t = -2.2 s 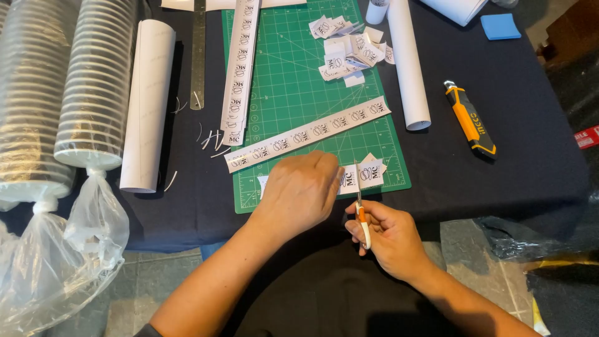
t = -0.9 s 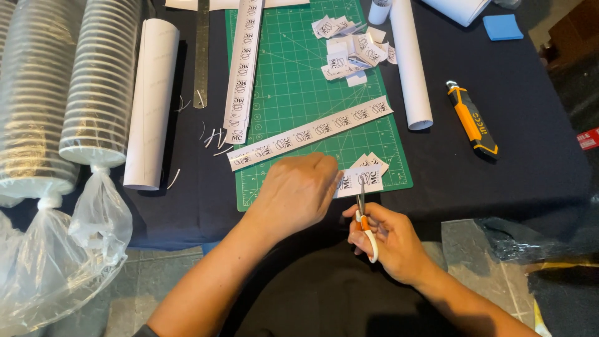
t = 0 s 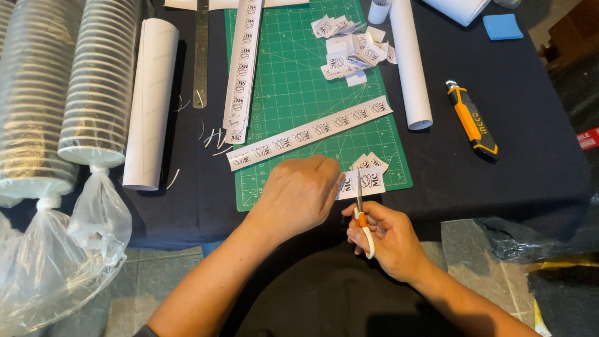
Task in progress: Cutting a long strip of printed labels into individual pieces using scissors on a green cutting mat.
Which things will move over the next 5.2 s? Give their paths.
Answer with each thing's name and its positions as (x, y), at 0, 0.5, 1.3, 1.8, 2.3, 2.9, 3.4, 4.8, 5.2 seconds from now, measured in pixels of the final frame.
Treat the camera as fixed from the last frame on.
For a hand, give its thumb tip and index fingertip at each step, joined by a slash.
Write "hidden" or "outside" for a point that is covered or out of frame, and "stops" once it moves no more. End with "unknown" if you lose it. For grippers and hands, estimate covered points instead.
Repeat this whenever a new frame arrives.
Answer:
orange and white scissors: (361, 215) (361, 214) (359, 212) (388, 185) (373, 212) (361, 215) stops
left hand: (341, 175)/(324, 184) (340, 174)/(323, 183) (339, 173)/(324, 181) (348, 185)/(335, 189) (331, 167)/(314, 176) (339, 175)/(321, 183) stops
right hand: (348, 233)/(344, 216) (349, 231)/(344, 218) (346, 229)/(345, 217) (363, 197)/(372, 176) (358, 228)/(352, 210) (349, 231)/(344, 213) stops

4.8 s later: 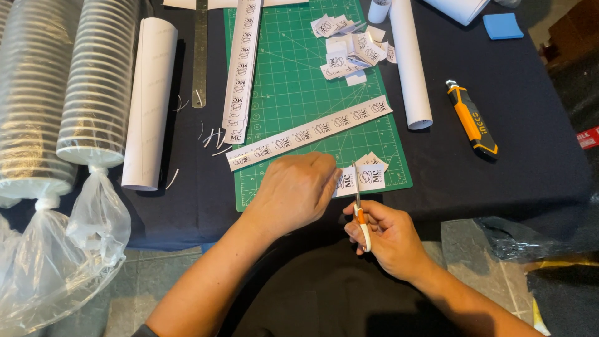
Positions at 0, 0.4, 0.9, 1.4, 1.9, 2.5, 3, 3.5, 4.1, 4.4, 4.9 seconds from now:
orange and white scissors: (360, 211) (361, 211) (359, 212) (394, 177) (366, 213) (359, 216) (360, 215) (358, 214) (357, 213) (356, 213) (381, 198)
short printed label strip: (350, 181) (349, 181) (342, 182) (351, 183) (345, 168) (352, 182) (354, 181) (352, 180) (341, 180) (338, 180) (346, 217)
left hand: (338, 173)/(320, 181) (338, 172)/(320, 181) (335, 172)/(317, 182) (340, 178)/(341, 172) (328, 169)/(328, 182) (335, 180)/(333, 194) (336, 180)/(333, 194) (336, 178)/(334, 192) (336, 178)/(336, 189) (335, 177)/(338, 189) (345, 206)/(346, 205)
right hand: (348, 229)/(345, 214) (346, 228)/(344, 216) (346, 228)/(345, 219) (371, 187)/(378, 170) (353, 227)/(346, 214) (345, 233)/(342, 216) (345, 232)/(342, 214) (344, 230)/(341, 216) (345, 231)/(342, 218) (343, 229)/(342, 221) (358, 212)/(366, 189)

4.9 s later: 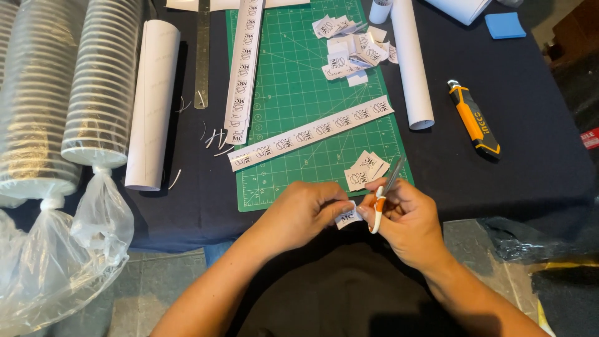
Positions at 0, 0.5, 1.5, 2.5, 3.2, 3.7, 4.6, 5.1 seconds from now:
orange and white scissors: (383, 197) (386, 190) (356, 219) (354, 217) (355, 218) (345, 214) (436, 162) (438, 162)
short printed label strip: (347, 215) (351, 199) (338, 183) (337, 185) (337, 188) (327, 187) hidden hidden
small bunch of cut labels: (367, 170) (367, 170) (367, 170) (367, 170) (367, 170) (367, 170) (372, 171) (374, 146)
left hand: (347, 204)/(348, 204) (356, 201)/(349, 194) (337, 179)/(333, 187) (337, 180)/(333, 188) (338, 183)/(335, 191) (327, 179)/(324, 191) (369, 179)/(360, 173) (371, 154)/(373, 122)
right hand: (360, 210)/(367, 188) (359, 204)/(372, 182) (346, 236)/(339, 218) (343, 238)/(339, 223) (342, 238)/(339, 224) (335, 233)/(332, 223) (416, 170)/(414, 160) (419, 171)/(415, 161)

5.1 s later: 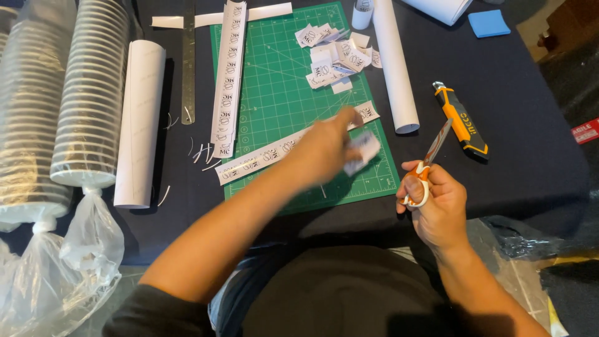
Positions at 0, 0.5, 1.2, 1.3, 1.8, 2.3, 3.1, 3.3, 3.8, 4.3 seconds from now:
orange and white scissors: (426, 166) (431, 166) (436, 167) (434, 168) (428, 169) (407, 167) (365, 168) (389, 172) (365, 207) (364, 210)
long printed label strip: (292, 146) (292, 146) (292, 146) (292, 146) (293, 141) (295, 146) (307, 184) (285, 176) (259, 177) (262, 182)
small bunch of cut labels: (361, 153) (330, 68) stops
left hand: (359, 161)/(359, 129) (359, 106)/(373, 98) (292, 256)/(265, 190) (269, 253)/(235, 189) (288, 145)/(278, 142) (344, 120)/(336, 120) (372, 168)/(355, 174) (360, 162)/(341, 166) (331, 160)/(307, 170) (327, 165)/(304, 177)
right hand: (407, 175)/(404, 165) (415, 178)/(409, 169) (421, 180)/(416, 169) (420, 181)/(415, 169) (423, 183)/(410, 166) (391, 182)/(386, 171) (360, 196)/(366, 188) (372, 195)/(371, 178) (361, 230)/(348, 200) (358, 232)/(345, 210)

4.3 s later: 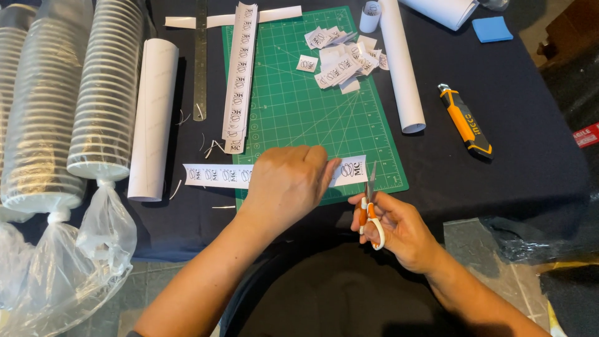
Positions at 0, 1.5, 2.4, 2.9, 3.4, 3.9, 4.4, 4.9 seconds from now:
long printed label strip: (275, 174) (278, 183) (278, 183) (276, 183) (274, 182) (277, 176) (289, 180) (288, 181)
left hand: (335, 161)/(312, 173) (336, 162)/(313, 182) (336, 164)/(311, 182) (334, 165)/(311, 183) (333, 163)/(310, 183) (320, 164)/(314, 173) (333, 172)/(328, 179) (336, 173)/(327, 179)
right hand: (364, 227)/(351, 207) (360, 227)/(351, 208) (358, 227)/(350, 209) (356, 227)/(350, 210) (355, 226)/(351, 211) (356, 234)/(348, 217) (349, 228)/(343, 213) (348, 229)/(344, 214)

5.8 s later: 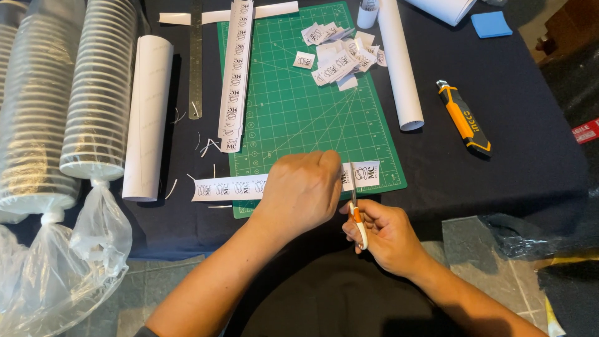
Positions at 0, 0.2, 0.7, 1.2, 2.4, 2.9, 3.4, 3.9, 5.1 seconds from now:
orange and white scissors: (356, 208) (356, 208) (367, 196) (391, 163) (360, 206) (359, 206) (358, 205) (357, 206) (374, 201)
long printed label strip: (285, 183) (286, 182) (270, 183) (289, 179) (300, 177) (300, 177) (299, 177) (298, 178) (296, 172)
left hand: (334, 174)/(324, 181) (334, 172)/(325, 180) (333, 170)/(323, 177) (318, 167)/(312, 174) (335, 167)/(321, 176) (334, 166)/(320, 176) (332, 167)/(320, 177) (333, 166)/(320, 176) (320, 158)/(310, 171)
right hand: (345, 227)/(340, 213) (344, 226)/(341, 213) (352, 213)/(351, 198) (368, 173)/(376, 155) (348, 225)/(344, 206) (348, 224)/(343, 207) (346, 224)/(343, 208) (345, 223)/(343, 209) (358, 213)/(353, 200)

